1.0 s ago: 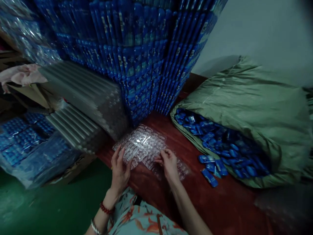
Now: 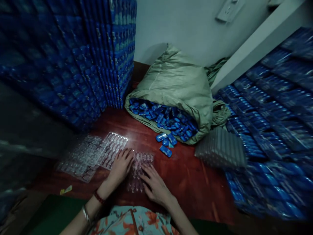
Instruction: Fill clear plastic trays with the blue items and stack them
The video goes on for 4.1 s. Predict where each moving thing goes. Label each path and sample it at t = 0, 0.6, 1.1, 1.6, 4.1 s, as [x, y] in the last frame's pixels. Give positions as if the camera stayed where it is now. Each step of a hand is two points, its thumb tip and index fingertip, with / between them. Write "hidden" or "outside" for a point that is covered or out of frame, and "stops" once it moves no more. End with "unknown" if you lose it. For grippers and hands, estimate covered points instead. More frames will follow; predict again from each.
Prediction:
clear plastic tray with pink label: [140, 172] [144, 176] [145, 181] [144, 162] [144, 162]
green woven sack: [174, 91] [174, 91] [174, 91] [179, 96] [181, 92]
left hand: [133, 159]/[136, 153] [122, 167]/[122, 158] [151, 168]/[156, 154] [133, 106]/[127, 102] unknown
right hand: [146, 184]/[139, 176] [168, 162]/[166, 156] [167, 136]/[170, 131] [158, 106]/[155, 96] [215, 90]/[212, 88]

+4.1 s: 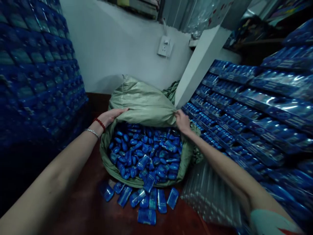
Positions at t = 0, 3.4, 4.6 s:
green woven sack: [146, 121] [143, 124] [143, 112]
right hand: [176, 114]/[173, 112] [163, 168]/[166, 162] [180, 113]/[175, 114]

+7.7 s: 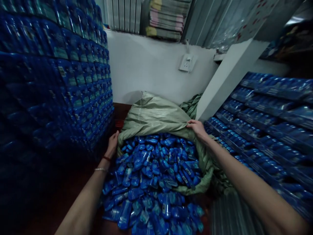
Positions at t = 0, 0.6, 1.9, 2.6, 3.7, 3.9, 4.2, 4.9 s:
green woven sack: [159, 127] [161, 123] [159, 125] [152, 149] stops
right hand: [189, 124]/[188, 124] [182, 123]/[178, 119] unknown

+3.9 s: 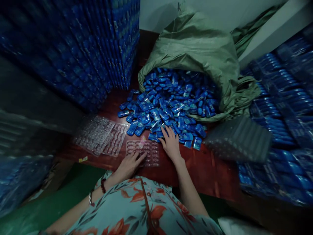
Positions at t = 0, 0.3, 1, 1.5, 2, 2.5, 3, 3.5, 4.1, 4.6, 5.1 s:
small blue bottle: hidden hidden [160, 148] [167, 151] [154, 147] [153, 147] [148, 150] [149, 145] [151, 140] stops
small blue bottle: hidden hidden hidden [160, 130] [134, 143] [136, 146] [141, 149] [142, 144] [143, 139] stops
small blue bottle: hidden hidden hidden hidden hidden hidden hidden hidden [132, 122] [138, 149] [140, 142]
small blue bottle: hidden hidden hidden hidden hidden hidden hidden hidden hidden [164, 130] [173, 134]
left hand: [141, 164]/[146, 153] [140, 169]/[147, 158] [142, 152]/[147, 148] [154, 136]/[163, 133] [132, 147]/[134, 136] [132, 149]/[137, 143] [134, 152]/[142, 147] [141, 145]/[146, 139] [137, 130]/[137, 128] [133, 151]/[136, 147] [134, 148]/[141, 144]
right hand: [161, 137]/[161, 127] [166, 139]/[166, 133] [160, 151]/[160, 145] [166, 154]/[166, 149] [157, 152]/[155, 147] [157, 153]/[155, 147] [157, 156]/[149, 149] [150, 145]/[147, 140] [163, 134]/[158, 131] [164, 137]/[156, 133] [173, 135]/[175, 128]

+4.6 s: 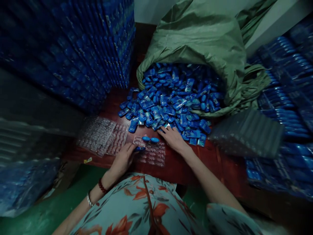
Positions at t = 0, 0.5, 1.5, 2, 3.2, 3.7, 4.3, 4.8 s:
small blue bottle: [139, 149] [142, 140] hidden hidden [142, 139] stops
small blue bottle: [166, 128] [174, 130] [148, 143] hidden [152, 141] stops
small blue bottle: hidden [133, 126] [133, 126] [133, 126] [130, 138] [138, 147] [143, 148] [144, 143]
small blue bottle: hidden [167, 144] [167, 144] [167, 144] [170, 152] [152, 149] [150, 148] [151, 144]
left hand: [135, 151]/[138, 147] [136, 148]/[143, 143] [138, 149]/[145, 146] [139, 148]/[146, 143] [130, 138]/[128, 134] [134, 152]/[142, 146] [137, 151]/[144, 146] [138, 148]/[145, 145]
right hand: [166, 136]/[158, 131] [175, 133]/[177, 126] [151, 148]/[144, 144] [154, 146]/[148, 143] [172, 155]/[171, 148] [158, 153]/[151, 146] [155, 150]/[150, 149] [156, 147]/[150, 144]

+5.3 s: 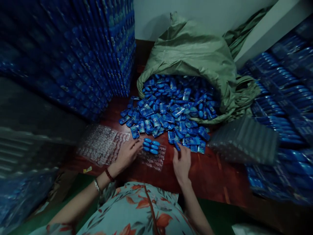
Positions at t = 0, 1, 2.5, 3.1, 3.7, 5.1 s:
small blue bottle: [177, 146] [155, 158] [151, 155] [154, 155] stops
small blue bottle: [134, 133] [136, 136] [143, 154] stops
small blue bottle: hidden hidden [142, 129] [138, 129] [141, 167] [146, 156]
small blue bottle: hidden [169, 138] [169, 138] [171, 135] [168, 136] [154, 158]
left hand: [139, 147]/[143, 141] [130, 141]/[135, 130] [139, 157]/[147, 152] [137, 132]/[140, 129] [134, 174]/[141, 167] [142, 161]/[147, 160]
right hand: [173, 149]/[173, 143] [161, 162]/[153, 156] [151, 159]/[148, 154] [171, 145]/[168, 136] [165, 139]/[168, 132] [153, 161]/[149, 160]

